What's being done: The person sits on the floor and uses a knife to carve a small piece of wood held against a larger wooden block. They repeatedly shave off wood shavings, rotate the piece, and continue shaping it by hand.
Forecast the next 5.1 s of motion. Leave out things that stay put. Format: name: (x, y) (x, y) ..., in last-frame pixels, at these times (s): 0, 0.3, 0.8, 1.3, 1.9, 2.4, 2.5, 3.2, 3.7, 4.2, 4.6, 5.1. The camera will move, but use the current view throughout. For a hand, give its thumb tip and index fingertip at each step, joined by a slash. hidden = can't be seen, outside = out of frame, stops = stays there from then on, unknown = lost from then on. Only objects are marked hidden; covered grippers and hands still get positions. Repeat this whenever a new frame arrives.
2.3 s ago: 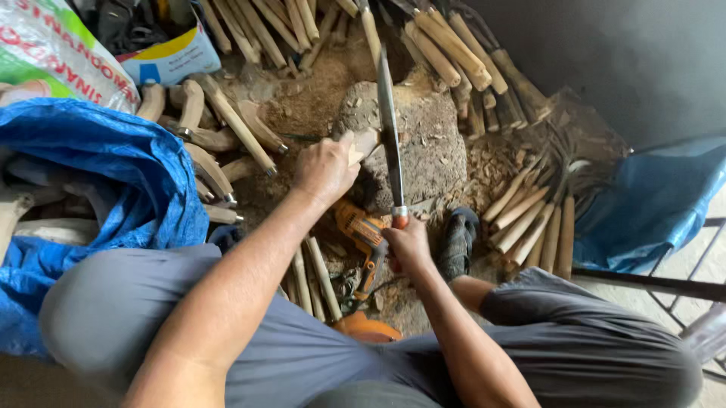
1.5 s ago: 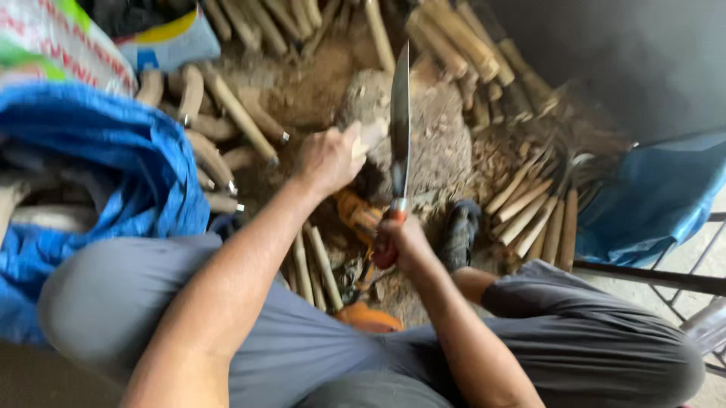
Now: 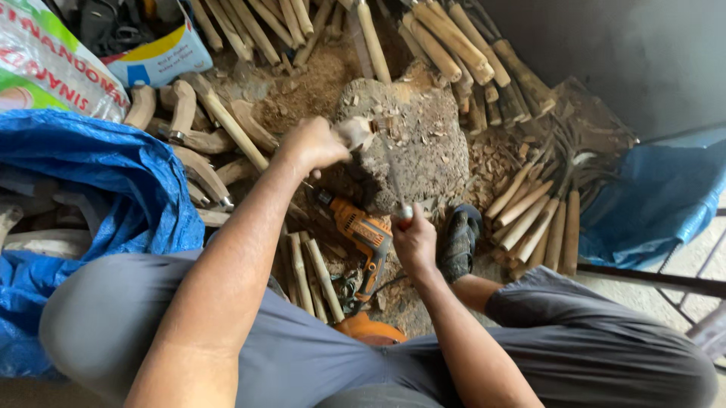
large knife with orange handle: (396, 184) (389, 154) (387, 177) (409, 205) (388, 152) (436, 121) (466, 105) (411, 120) (422, 115) (419, 126) (472, 109) (425, 143)
small carved wood piece: (352, 134) (356, 120) (349, 126) (356, 138) (359, 125) (370, 146) (365, 132) (377, 116) (386, 122) (387, 117) (392, 125) (393, 138)
left hand: (345, 160)/(332, 154) (365, 113)/(349, 95) (339, 97)/(332, 107) (346, 109)/(338, 118) (350, 117)/(346, 104) (380, 166)/(374, 154) (380, 160)/(372, 131) (403, 140)/(370, 89) (405, 145)/(377, 98) (397, 130)/(394, 119) (407, 157)/(383, 107) (374, 111)/(385, 110)
right hand: (396, 218)/(404, 220) (374, 227)/(387, 226) (383, 227)/(395, 218) (404, 221)/(407, 222) (376, 222)/(384, 221) (411, 230)/(422, 232) (426, 223)/(438, 226) (407, 219)/(423, 216) (419, 225)/(431, 224) (416, 227)/(422, 225) (439, 218)/(457, 222) (414, 237)/(426, 236)

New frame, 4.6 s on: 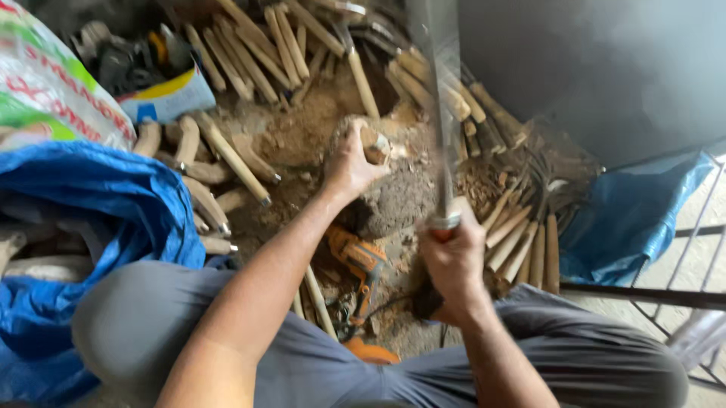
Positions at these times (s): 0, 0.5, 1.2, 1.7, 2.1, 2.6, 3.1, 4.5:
large knife with orange handle: (442, 125) (404, 158) (391, 131) (557, 117) (383, 159) (407, 157) (400, 138) (295, 239)
small carved wood piece: (372, 142) (374, 154) (357, 133) (362, 150) (355, 168) (365, 147) (305, 170) (273, 235)
left hand: (388, 171)/(362, 126) (355, 129)/(365, 129) (366, 153)/(372, 137) (375, 173)/(357, 134) (359, 162)/(358, 134) (376, 178)/(361, 148) (322, 175)/(302, 168) (280, 226)/(273, 228)
right hand: (419, 226)/(435, 229) (398, 247)/(410, 246) (394, 248)/(399, 249) (437, 212)/(444, 219) (384, 241)/(385, 239) (371, 241)/(381, 245) (410, 219)/(427, 216) (336, 235)/(334, 204)

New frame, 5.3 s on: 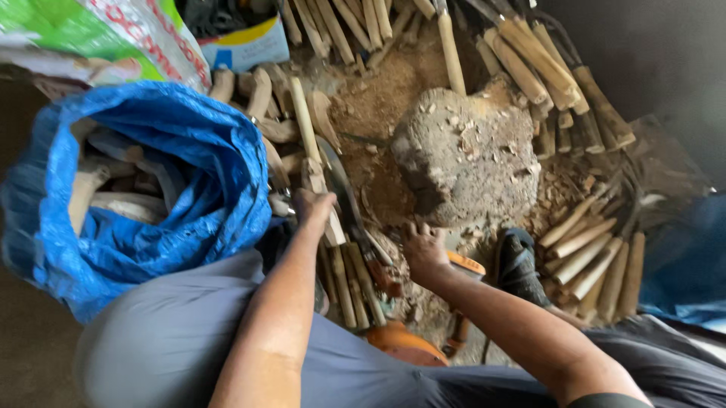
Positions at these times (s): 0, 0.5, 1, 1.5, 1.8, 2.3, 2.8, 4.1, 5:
small carved wood piece: (322, 204) (343, 227) (350, 229) (361, 288) stops
large wooden chopping block: (465, 155) (465, 155) (465, 155) (464, 174) (462, 180) (454, 190) (442, 191) (441, 214) (456, 203)
orange electric drill: (457, 269) (461, 333) (466, 339) stops
left hand: (331, 196)/(320, 199) (349, 228)/(340, 218) (359, 226)/(347, 218) (392, 182)/(370, 166) (409, 180)/(377, 170) (403, 182)/(381, 182) (404, 184)/(379, 177) (375, 169)/(361, 168) (412, 148)/(387, 137)
right hand: (416, 264)/(408, 226) (434, 325)/(428, 313) (526, 192)/(541, 191) (512, 190)/(510, 190) (455, 235)/(481, 233) (514, 216)/(502, 214) (490, 177)/(474, 177) (546, 201)/(526, 198) (525, 206)/(534, 209)

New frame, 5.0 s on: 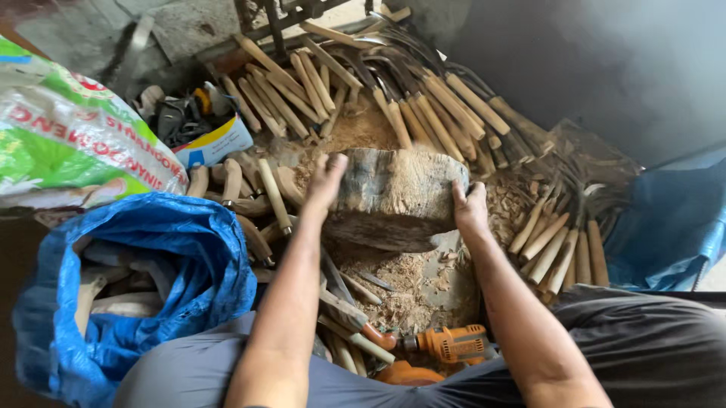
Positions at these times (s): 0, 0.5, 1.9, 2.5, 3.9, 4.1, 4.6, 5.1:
large knife with orange handle: (336, 283) (336, 283) (336, 283) (336, 283) (320, 239) (322, 240) (342, 263) (382, 255)
small carved wood piece: (343, 311) (343, 311) (343, 311) (343, 311) (327, 271) (328, 272) (308, 228) (310, 256)
large wooden chopping block: (395, 196) (390, 198) (408, 208) (397, 204) (403, 178) stops
left hand: (341, 160)/(324, 158) (329, 185)/(304, 195) (401, 146)/(399, 148) (322, 169)/(319, 170) (317, 243)/(301, 238) (318, 236)/(288, 230) (285, 200)/(286, 190) (268, 149)/(291, 135)
right hand: (452, 182)/(466, 184) (436, 176)/(450, 160) (430, 226)/(441, 223) (467, 197)/(468, 198) (354, 293)/(356, 278) (348, 291)/(350, 272) (354, 291)/(357, 274) (375, 274)/(375, 267)

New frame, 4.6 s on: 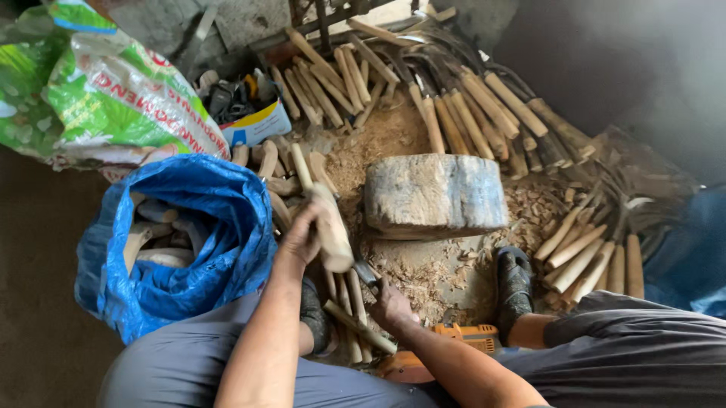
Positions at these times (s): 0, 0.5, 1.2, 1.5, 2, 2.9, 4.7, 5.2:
large knife with orange handle: (363, 272) (390, 267) (446, 160) (431, 166) (432, 159) (531, 119) (590, 204) (443, 202)
small carved wood piece: (330, 229) (286, 242) (395, 214) (407, 214) (435, 178) (408, 170) (414, 204) (403, 204)
left hand: (317, 205)/(320, 198) (295, 148)/(320, 142) (384, 176)/(400, 191) (404, 182)/(423, 201) (415, 217)/(408, 180) (397, 151)/(396, 156) (373, 256)/(391, 205) (361, 231)/(396, 183)
right hand: (373, 304)/(378, 288) (387, 283)/(389, 277) (438, 256)/(444, 258) (436, 249)/(445, 252) (425, 239)/(432, 233) (466, 234)/(474, 233) (524, 248)/(527, 247) (433, 271)/(442, 263)

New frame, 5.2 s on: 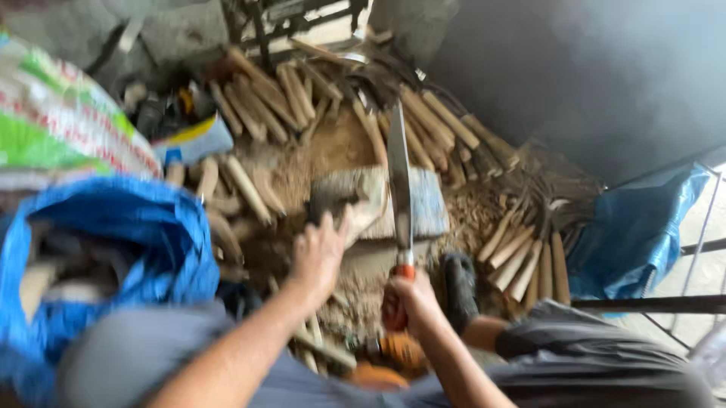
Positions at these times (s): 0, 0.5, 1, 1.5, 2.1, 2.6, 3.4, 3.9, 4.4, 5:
large knife with orange handle: (402, 204) (442, 255) (409, 160) (389, 190) (388, 196) (593, 234) (401, 242) (528, 211) (381, 186) (386, 167)
small carved wood piece: (363, 207) (356, 201) (350, 206) (348, 211) (353, 218) (351, 204) (357, 190) (352, 195) (344, 204) (342, 170)
left hand: (313, 235)/(349, 186) (310, 240)/(335, 199) (304, 236)/(326, 199) (307, 245)/(332, 200) (302, 244)/(329, 204) (309, 247)/(327, 203) (312, 234)/(330, 195) (309, 242)/(324, 195) (312, 243)/(322, 186) (337, 168)/(321, 158)
right hand: (385, 272)/(394, 263) (403, 266)/(410, 263) (406, 268)/(407, 264) (363, 275)/(367, 279) (368, 268)/(374, 268) (428, 238)/(427, 239) (386, 255)/(388, 258) (431, 226)/(429, 232) (371, 265)/(378, 258) (377, 256)/(393, 257)

